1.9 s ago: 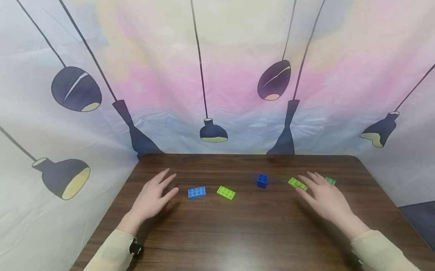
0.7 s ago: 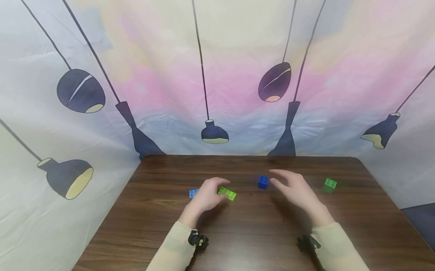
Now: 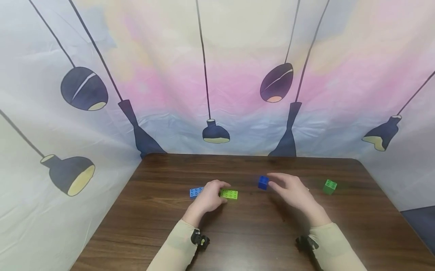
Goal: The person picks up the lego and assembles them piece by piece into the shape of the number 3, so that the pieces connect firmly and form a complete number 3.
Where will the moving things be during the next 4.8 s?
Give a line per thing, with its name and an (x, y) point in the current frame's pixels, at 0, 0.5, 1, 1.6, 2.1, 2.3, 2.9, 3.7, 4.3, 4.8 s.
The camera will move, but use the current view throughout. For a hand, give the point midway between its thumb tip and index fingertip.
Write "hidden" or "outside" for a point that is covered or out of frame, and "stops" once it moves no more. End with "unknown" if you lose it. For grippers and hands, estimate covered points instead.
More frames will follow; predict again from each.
lime green flat lego plate: (229, 194) (230, 195) (232, 197) (237, 202) (240, 204) stops
left hand: (223, 194) (222, 196) (222, 199) (227, 203) stops

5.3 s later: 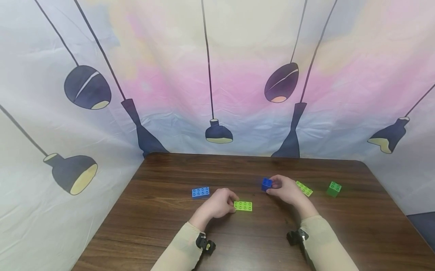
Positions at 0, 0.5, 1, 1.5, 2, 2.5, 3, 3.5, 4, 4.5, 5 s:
dark blue square lego brick: (267, 184) (267, 184) (267, 184) (262, 190) (258, 195) (257, 196) (256, 197) (256, 197) (254, 198) (251, 200) (250, 201)
right hand: (264, 187) (264, 187) (264, 187) (259, 191) (254, 197) (253, 198) (253, 198) (253, 198) (250, 200) (247, 202) (246, 202)

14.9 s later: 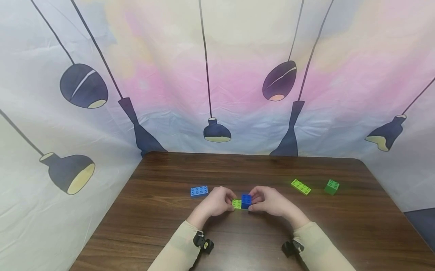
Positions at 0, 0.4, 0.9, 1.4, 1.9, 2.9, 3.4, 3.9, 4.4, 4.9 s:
left hand: (229, 206) (230, 206) (230, 206) (230, 206) (231, 206) (229, 199) (223, 196) (207, 188) (199, 186) (197, 187)

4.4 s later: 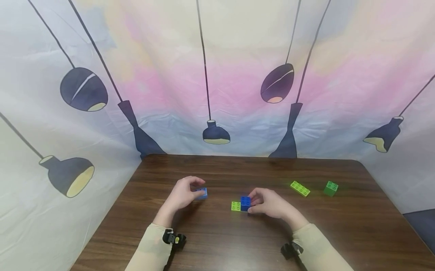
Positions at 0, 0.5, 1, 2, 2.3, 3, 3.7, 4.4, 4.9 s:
left hand: (199, 188) (196, 189) (197, 191) (196, 195) stops

